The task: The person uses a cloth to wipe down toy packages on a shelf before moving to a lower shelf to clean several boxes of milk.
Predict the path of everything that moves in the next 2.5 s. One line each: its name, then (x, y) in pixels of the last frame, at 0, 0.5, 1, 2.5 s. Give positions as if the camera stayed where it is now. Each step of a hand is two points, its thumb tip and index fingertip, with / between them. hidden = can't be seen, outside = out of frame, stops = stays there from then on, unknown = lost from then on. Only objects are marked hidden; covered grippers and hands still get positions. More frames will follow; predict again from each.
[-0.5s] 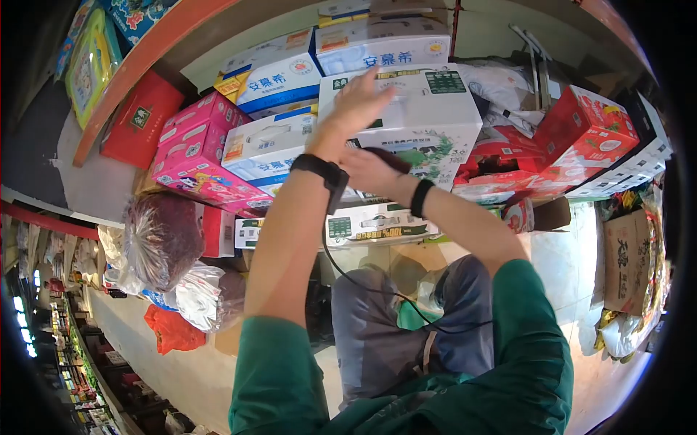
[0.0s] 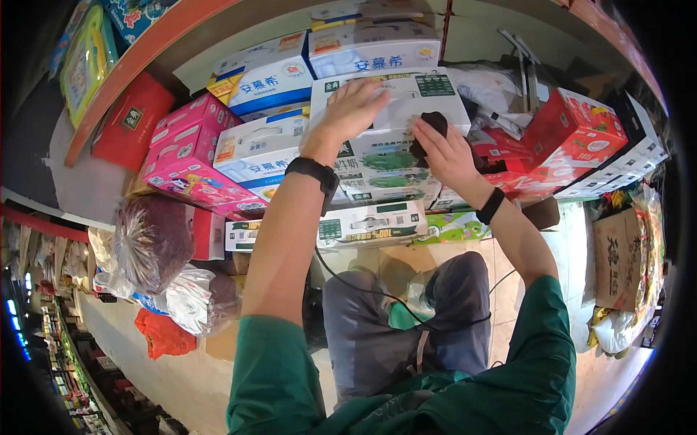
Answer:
dark cloth: (432, 130) (440, 112) (432, 104) (435, 111)
left hand: (386, 97)/(378, 84) (390, 109)/(378, 88) (380, 155)/(381, 127) (349, 111)/(338, 92)
right hand: (428, 151)/(415, 127) (423, 85)/(432, 83) (407, 77)/(415, 70) (422, 87)/(428, 79)

